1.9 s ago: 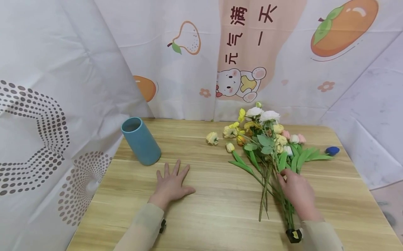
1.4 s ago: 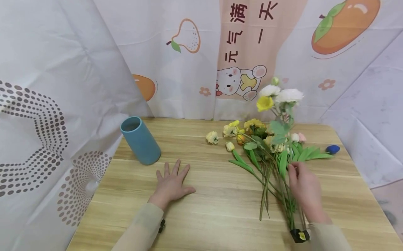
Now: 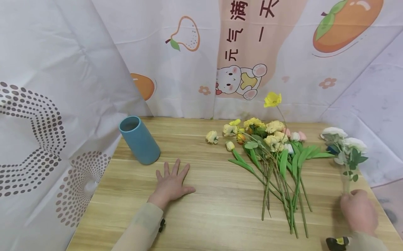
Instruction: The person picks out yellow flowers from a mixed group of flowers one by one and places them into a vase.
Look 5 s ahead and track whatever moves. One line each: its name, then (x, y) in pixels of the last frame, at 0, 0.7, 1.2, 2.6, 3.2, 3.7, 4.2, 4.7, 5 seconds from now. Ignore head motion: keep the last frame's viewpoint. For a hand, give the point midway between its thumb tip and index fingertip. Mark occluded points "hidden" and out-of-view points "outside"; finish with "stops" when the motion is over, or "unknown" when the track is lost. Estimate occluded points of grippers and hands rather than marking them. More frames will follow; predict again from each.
bright yellow poppy sprig: (280, 125) (280, 125) (281, 125) (265, 128) (242, 127) (229, 135) (219, 143) stops
right hand: (357, 198) (293, 179) (287, 183) (281, 181) (286, 160) (250, 172) (231, 180) (251, 169) (278, 165)

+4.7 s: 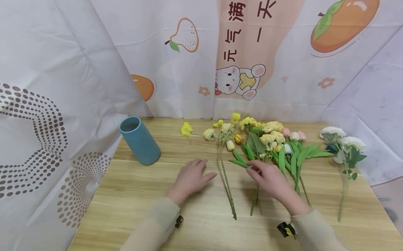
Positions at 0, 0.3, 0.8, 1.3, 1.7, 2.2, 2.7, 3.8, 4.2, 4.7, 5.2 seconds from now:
bright yellow poppy sprig: (219, 143) (219, 143) (213, 141) (203, 139) (200, 136) (199, 125) (210, 125) (187, 96) (183, 93) (177, 91) (168, 99)
left hand: (214, 167) (223, 165) (218, 168) (201, 162) (191, 158) (182, 145) (168, 132) (154, 109) (148, 110) (145, 112) (142, 118)
right hand: (250, 169) (277, 164) (300, 180) (305, 191) (304, 194) stops

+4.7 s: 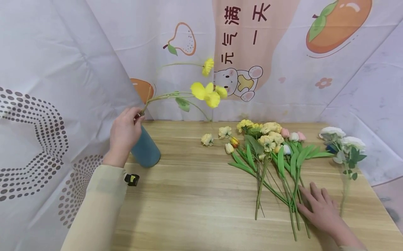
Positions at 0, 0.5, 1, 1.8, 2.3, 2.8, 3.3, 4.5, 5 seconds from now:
bright yellow poppy sprig: (176, 94) (167, 102) (166, 102) (161, 106) (156, 107) (159, 108) stops
left hand: (144, 115) (141, 121) (141, 116) (138, 122) (135, 123) (162, 138) (193, 160) unknown

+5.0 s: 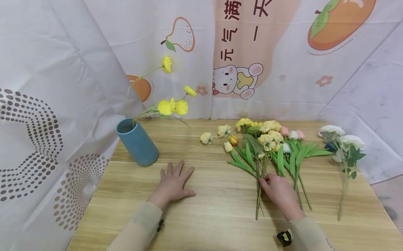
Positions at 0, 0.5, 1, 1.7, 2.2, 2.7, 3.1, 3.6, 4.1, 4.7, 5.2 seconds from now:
pale yellow rose sprig: (266, 144) (266, 144) (266, 144) (266, 143) (262, 139) (250, 127) (235, 136) (226, 145) (226, 145) (226, 145) (215, 143)
right hand: (267, 183) (274, 179) (275, 176) (265, 181) (270, 174) (261, 169) (243, 173) (234, 178) (268, 171) (288, 181) (292, 186)

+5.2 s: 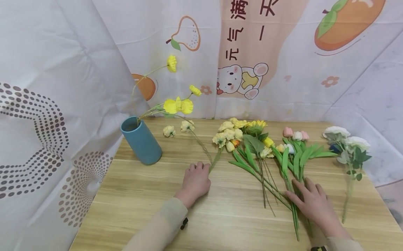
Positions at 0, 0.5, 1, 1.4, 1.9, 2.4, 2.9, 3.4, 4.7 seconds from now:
pale yellow rose sprig: (219, 143) (218, 142) (217, 142) (216, 135) (235, 134) (248, 150) (245, 135) (228, 100) (208, 66)
left hand: (211, 173) (211, 168) (205, 169) (200, 161) (204, 153) (203, 148) (193, 135) (177, 109) (180, 85)

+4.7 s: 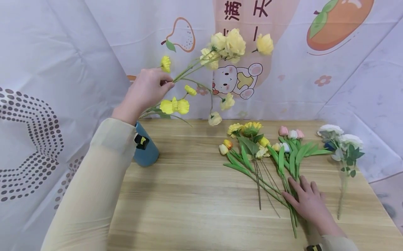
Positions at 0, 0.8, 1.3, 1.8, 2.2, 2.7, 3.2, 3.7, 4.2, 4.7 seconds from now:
pale yellow rose sprig: (203, 66) (185, 70) (168, 68) (169, 63) (168, 66) (154, 64) (145, 69) (148, 74) (143, 76) (138, 81)
left hand: (175, 85) (160, 93) (150, 98) (150, 93) (149, 96) (143, 97) (135, 109) (140, 111) (136, 106) (134, 112)

